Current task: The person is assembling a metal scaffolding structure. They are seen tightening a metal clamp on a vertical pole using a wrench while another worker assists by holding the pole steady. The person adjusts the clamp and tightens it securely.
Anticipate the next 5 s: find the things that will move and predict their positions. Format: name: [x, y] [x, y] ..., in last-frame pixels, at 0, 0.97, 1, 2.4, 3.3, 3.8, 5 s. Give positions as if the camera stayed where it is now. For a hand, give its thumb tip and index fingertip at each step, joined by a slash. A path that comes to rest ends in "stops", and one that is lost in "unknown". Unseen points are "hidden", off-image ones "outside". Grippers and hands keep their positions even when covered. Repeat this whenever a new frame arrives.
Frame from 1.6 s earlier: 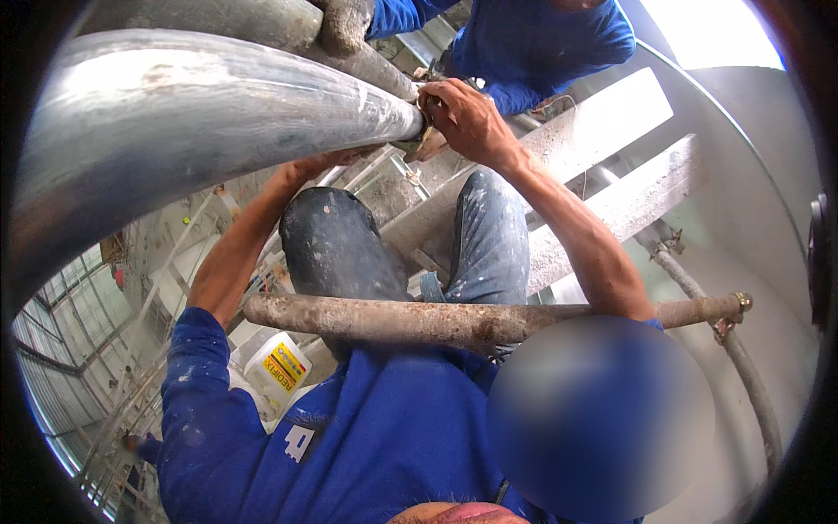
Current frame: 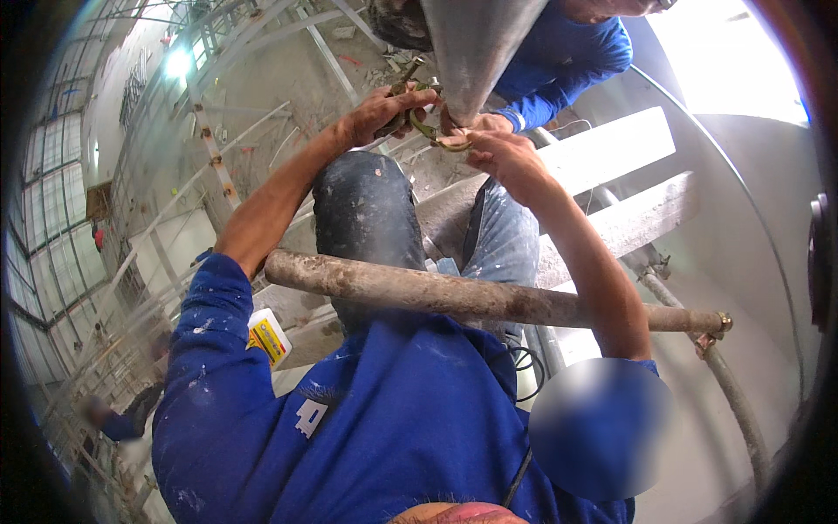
brass-colored scaffold clamp: [416, 115] [416, 125] [415, 125] [465, 123] [458, 122] [457, 132] [460, 133]
left hand: [426, 105]/[432, 105] [410, 135]/[414, 117] [411, 139]/[414, 119] [445, 127]/[455, 85] [449, 132]/[454, 103] [460, 146]/[475, 137] [463, 139]/[475, 147]
right hand: [479, 127]/[470, 131] [463, 122]/[443, 140] [460, 118]/[438, 132] [507, 115]/[511, 104] [501, 132]/[510, 125] [517, 119]/[513, 107] [503, 95]/[493, 94]

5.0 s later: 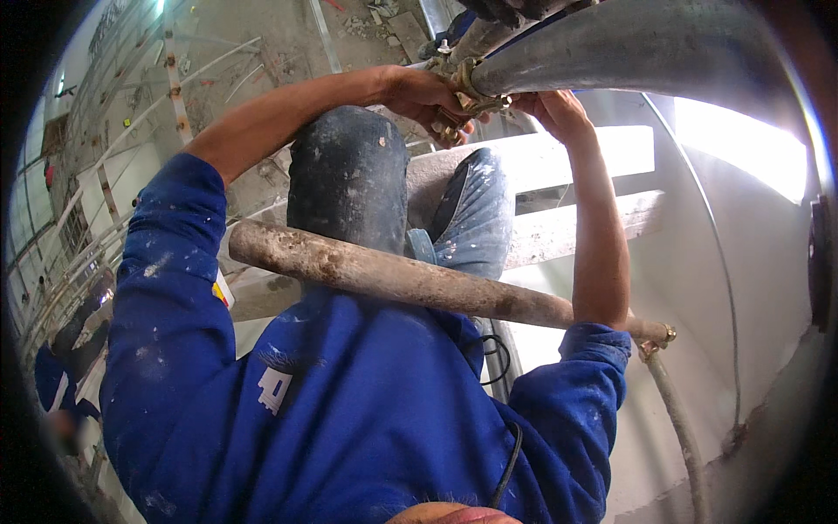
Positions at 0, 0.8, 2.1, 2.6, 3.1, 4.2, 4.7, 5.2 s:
left hand: [469, 110]/[478, 121] [475, 113]/[487, 120] [471, 111]/[484, 121] [467, 114]/[476, 120] [473, 110]/[486, 120] [452, 119]/[477, 114] [455, 121]/[481, 115] [463, 115]/[481, 117]
right hand: [520, 76]/[508, 72] [522, 78]/[510, 82] [520, 70]/[513, 82] [511, 88]/[502, 75] [526, 77]/[520, 99] [519, 70]/[508, 69] [517, 68]/[511, 78] [527, 79]/[518, 79]

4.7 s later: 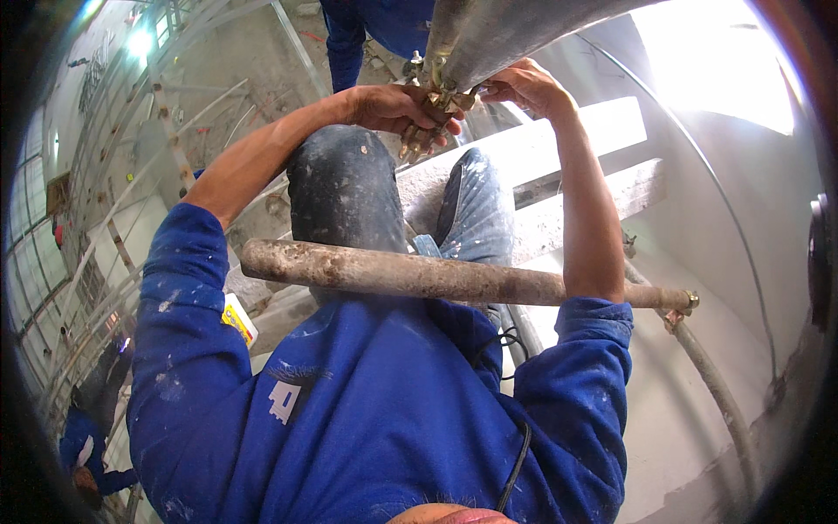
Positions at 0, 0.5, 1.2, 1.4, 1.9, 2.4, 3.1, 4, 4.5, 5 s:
brass-colored scaffold clamp: [436, 107] [436, 103] [429, 106] [438, 106] [448, 94] [449, 91] [449, 96] [439, 105] [445, 106] [436, 110]
short rusty scaffold pipe: [456, 279] [456, 279] [456, 279] [456, 279] [456, 279] [456, 279] [456, 279] [456, 279] [456, 279] [460, 262]
left hand: [435, 125]/[459, 116] [442, 118]/[460, 118] [442, 110]/[456, 113] [445, 119]/[459, 119] [447, 114]/[460, 121] [447, 116]/[464, 118] [449, 114]/[462, 122] [434, 128]/[447, 126] [433, 135]/[451, 128] [424, 133]/[445, 129]
right hand: [483, 64]/[480, 76] [495, 73]/[488, 75] [472, 75]/[472, 77] [489, 86]/[487, 85] [508, 62]/[490, 75] [513, 66]/[498, 73] [509, 74]/[500, 78] [474, 78]/[478, 79] [482, 71]/[484, 84] [468, 284]/[473, 254]

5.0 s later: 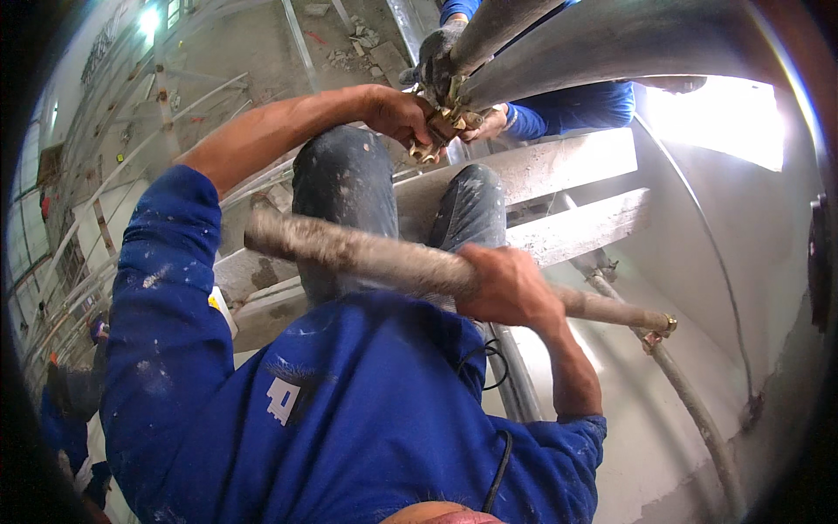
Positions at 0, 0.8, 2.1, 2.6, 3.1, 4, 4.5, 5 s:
brass-colored scaffold clamp: [445, 124] [461, 111] [456, 111] [459, 110] [461, 109] [467, 106] stops
short rusty scaffold pipe: [452, 275] [518, 182] [527, 175] [529, 173] [529, 176] [531, 177] [532, 179] [527, 173]
left hand: [431, 145]/[451, 144] [437, 154]/[445, 145] [430, 150]/[446, 138] [418, 128]/[441, 119] [412, 139]/[444, 122] [427, 137]/[450, 115] [424, 137]/[444, 115] [423, 133]/[442, 115]
right hand: [462, 296]/[469, 267] [493, 206]/[500, 175] [490, 189]/[504, 163] [478, 175]/[498, 141] [478, 174]/[499, 136] [466, 159]/[493, 106] [476, 142]/[496, 103] [493, 118]/[503, 99]

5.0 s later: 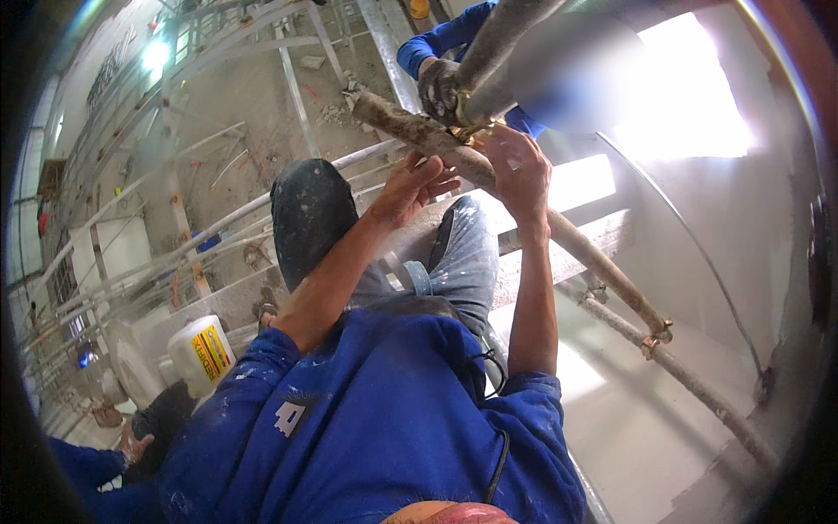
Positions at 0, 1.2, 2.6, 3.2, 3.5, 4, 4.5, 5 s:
short rusty scaffold pipe: [517, 196] [512, 197] [504, 192] [506, 191] [502, 190] [499, 182] stops
left hand: [433, 158]/[446, 147] [439, 154]/[455, 146] [448, 149]/[460, 144] stops
right hand: [490, 142]/[497, 128] [455, 170]/[467, 150] [466, 156]/[480, 137] [464, 166]/[476, 152] [453, 168]/[466, 150] [473, 140]/[481, 122] [481, 117]/[504, 137] [469, 137]/[485, 131]

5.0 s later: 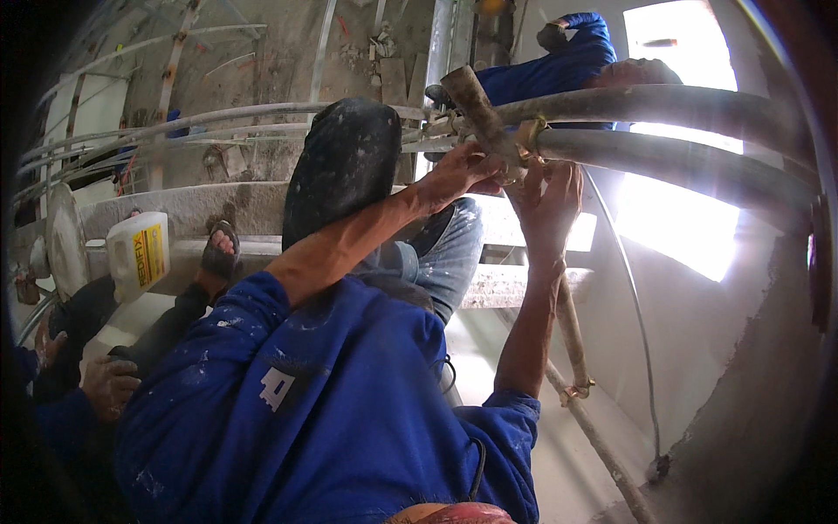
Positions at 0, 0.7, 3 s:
short rusty scaffold pipe: [533, 216] [532, 218] [525, 187]
right hand: [532, 165]/[546, 167] [505, 184]/[521, 175] [554, 153]/[538, 160]

